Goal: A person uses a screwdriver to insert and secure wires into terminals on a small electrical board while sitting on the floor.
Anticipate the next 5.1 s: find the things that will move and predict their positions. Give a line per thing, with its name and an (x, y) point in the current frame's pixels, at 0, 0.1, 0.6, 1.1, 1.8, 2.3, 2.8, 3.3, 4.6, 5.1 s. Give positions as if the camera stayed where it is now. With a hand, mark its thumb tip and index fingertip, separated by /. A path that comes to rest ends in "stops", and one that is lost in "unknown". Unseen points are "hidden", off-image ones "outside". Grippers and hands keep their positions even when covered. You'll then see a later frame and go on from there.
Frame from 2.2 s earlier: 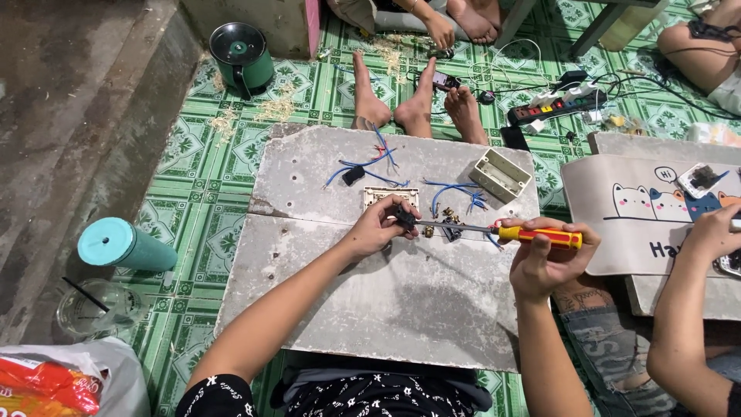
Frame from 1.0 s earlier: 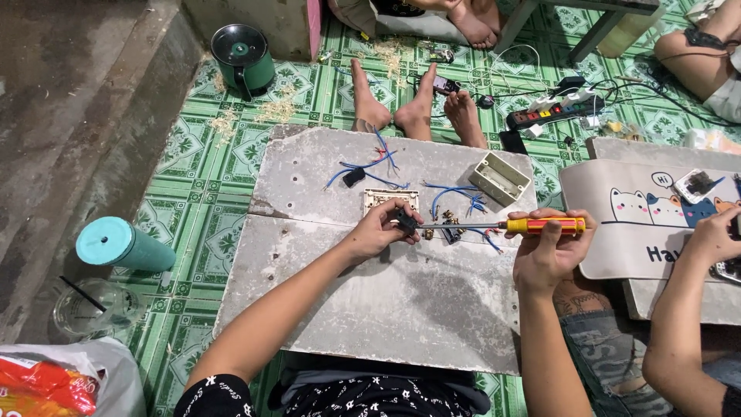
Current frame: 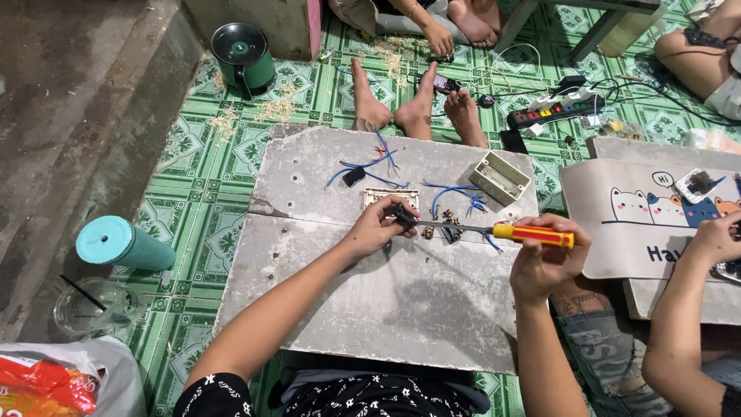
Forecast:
yellow and red screwdriver: (504, 232) (498, 233) (488, 233) (491, 228) (495, 224) (494, 221) (495, 222) (497, 222) (483, 208) (483, 208)
black socket module: (402, 215) (401, 214) (398, 211) (397, 210) (397, 211) (396, 211) (397, 211) (397, 211) (414, 225) (415, 227)
left hand: (406, 227)/(411, 208) (405, 225)/(409, 206) (402, 222)/(405, 202) (400, 221)/(403, 202) (402, 221)/(405, 202) (402, 221)/(404, 203) (402, 222)/(405, 203) (402, 221)/(406, 202) (410, 236)/(422, 217) (413, 237)/(424, 216)
right hand: (535, 239)/(563, 227) (520, 243)/(559, 225) (517, 243)/(559, 218) (523, 239)/(566, 212) (523, 229)/(569, 202) (528, 228)/(571, 202) (528, 227)/(571, 200) (517, 225)/(571, 192) (430, 234)/(428, 224) (425, 236)/(424, 232)

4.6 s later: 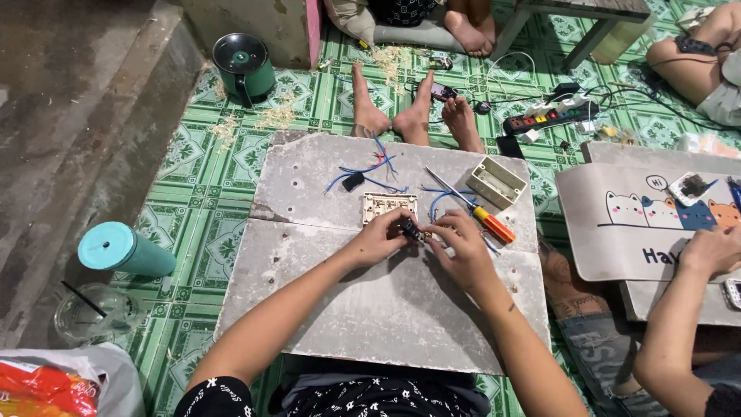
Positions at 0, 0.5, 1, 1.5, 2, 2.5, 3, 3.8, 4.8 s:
black socket module: (411, 229) (412, 231) (411, 232) (414, 240) (414, 249) (417, 242) (417, 235) (423, 242) (423, 234)
left hand: (408, 241)/(419, 222) (410, 241)/(421, 221) (409, 241)/(420, 225) (415, 251)/(421, 234) (413, 261)/(411, 245) (419, 252)/(417, 240) (416, 246)/(413, 234) (422, 250)/(420, 230) (421, 242)/(420, 229)
right hand: (428, 238)/(425, 228) (422, 240)/(422, 236) (428, 241)/(430, 235) (432, 242)/(432, 227) (434, 241)/(433, 228) (453, 230)/(446, 220) (451, 231)/(446, 218) (427, 249)/(423, 238) (430, 240)/(432, 234)

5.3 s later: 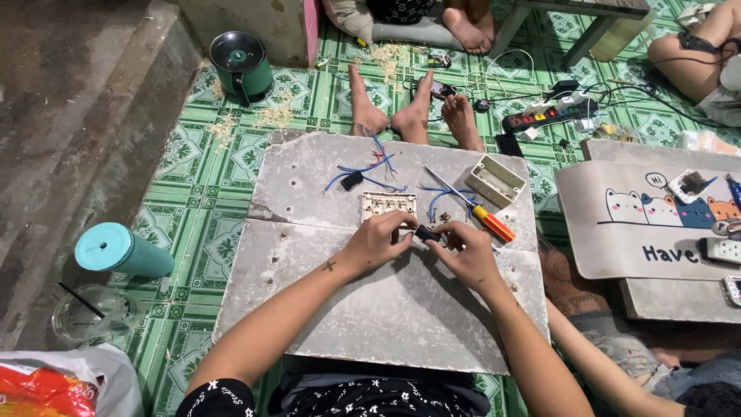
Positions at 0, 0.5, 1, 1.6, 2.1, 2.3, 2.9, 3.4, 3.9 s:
black socket module: (426, 234) (437, 242) (446, 246) (451, 240) (443, 258) (450, 250) (475, 239) (455, 256) (451, 260)
left hand: (412, 234)/(418, 225) (406, 236)/(417, 230) (406, 236)/(416, 231) (409, 239)/(417, 235) (401, 255)/(412, 247) (411, 257)/(417, 251) (426, 267)/(431, 263) (369, 199)/(378, 186) (358, 197)/(357, 193)
right hand: (429, 242)/(435, 233) (431, 252)/(425, 228) (441, 253)/(435, 237) (444, 251)/(439, 229) (435, 262)/(428, 250) (442, 254)/(436, 241) (466, 238)/(473, 232) (460, 266)/(465, 263) (456, 275)/(462, 269)

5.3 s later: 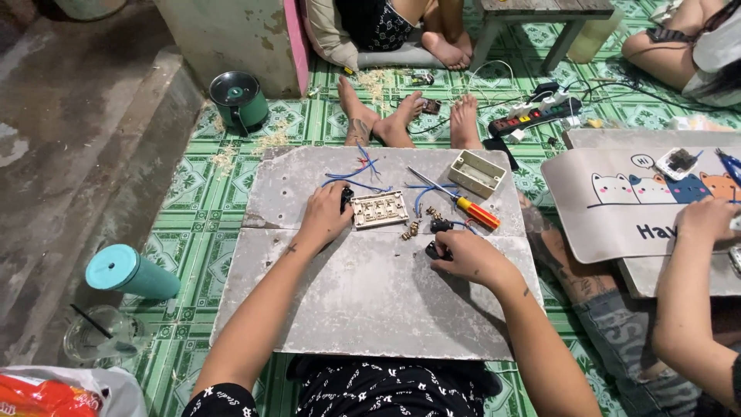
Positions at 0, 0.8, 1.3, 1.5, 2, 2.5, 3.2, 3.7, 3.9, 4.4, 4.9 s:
black socket module: (346, 197) (347, 200) (346, 200) (343, 196) (379, 224) (388, 230) stops
left hand: (348, 206)/(349, 186) (349, 209)/(350, 189) (348, 209)/(349, 190) (345, 207)/(344, 188) (388, 240)/(391, 215) (400, 248)/(398, 218) (401, 248)/(396, 217) (403, 248)/(399, 218) (403, 245)/(403, 217) (402, 244)/(409, 215) (398, 245)/(409, 219)
right hand: (437, 266)/(444, 259) (432, 263)/(442, 262) (436, 259)/(445, 256) (438, 257)/(446, 252) (414, 245)/(415, 229) (409, 245)/(408, 236) (406, 237)/(403, 226) (408, 236)/(405, 225) (410, 237)/(411, 228) (406, 243)/(413, 237) (406, 237)/(409, 233)

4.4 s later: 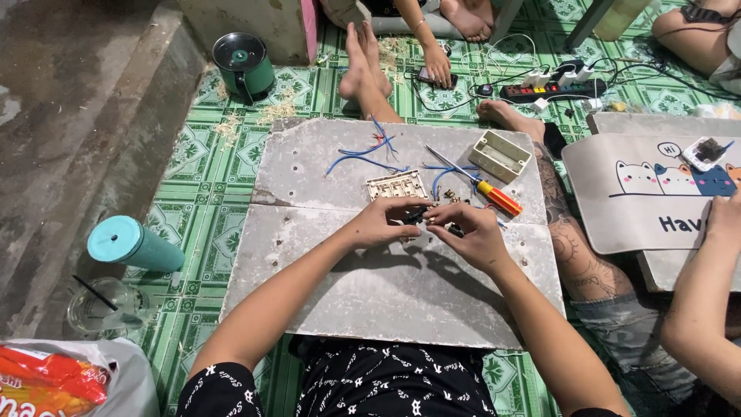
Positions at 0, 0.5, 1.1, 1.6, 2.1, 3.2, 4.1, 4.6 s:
black socket module: (415, 215) (413, 215) (413, 218) (410, 218) (399, 202) (410, 209) (413, 215) (414, 214)
left hand: (422, 229)/(431, 198) (418, 229)/(431, 202) (418, 232)/(431, 209) (421, 233)/(430, 211) (406, 210)/(415, 203) (409, 205)/(419, 192) (411, 214)/(413, 196) (416, 214)/(418, 195)
right hand: (428, 228)/(436, 222) (429, 222)/(433, 218) (423, 224)/(426, 223) (423, 228)/(424, 223) (442, 215)/(435, 209) (428, 217)/(426, 211) (418, 221)/(421, 222) (423, 221)/(422, 217)

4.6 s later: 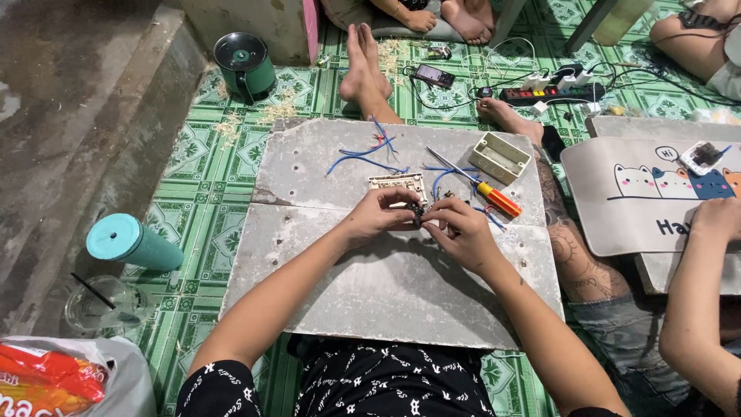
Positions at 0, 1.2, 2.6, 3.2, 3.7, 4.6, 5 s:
black socket module: (416, 214) (446, 202) (437, 209) (439, 208) (436, 211) (431, 216) (431, 216)
cream socket faceplate: (397, 190) (399, 192) (406, 190) (415, 195) (421, 206) (422, 212) (422, 211)
left hand: (417, 215)/(420, 196) (395, 209)/(392, 172) (400, 212)/(394, 161) (409, 220)/(407, 166) (423, 238)/(425, 177) (428, 241)/(431, 183) (429, 240)/(431, 183)
right hand: (425, 222)/(423, 218) (439, 216)/(449, 185) (433, 224)/(442, 194) (435, 223)/(441, 192) (431, 226)/(440, 194) (426, 229)/(435, 200) (426, 229)/(435, 201)

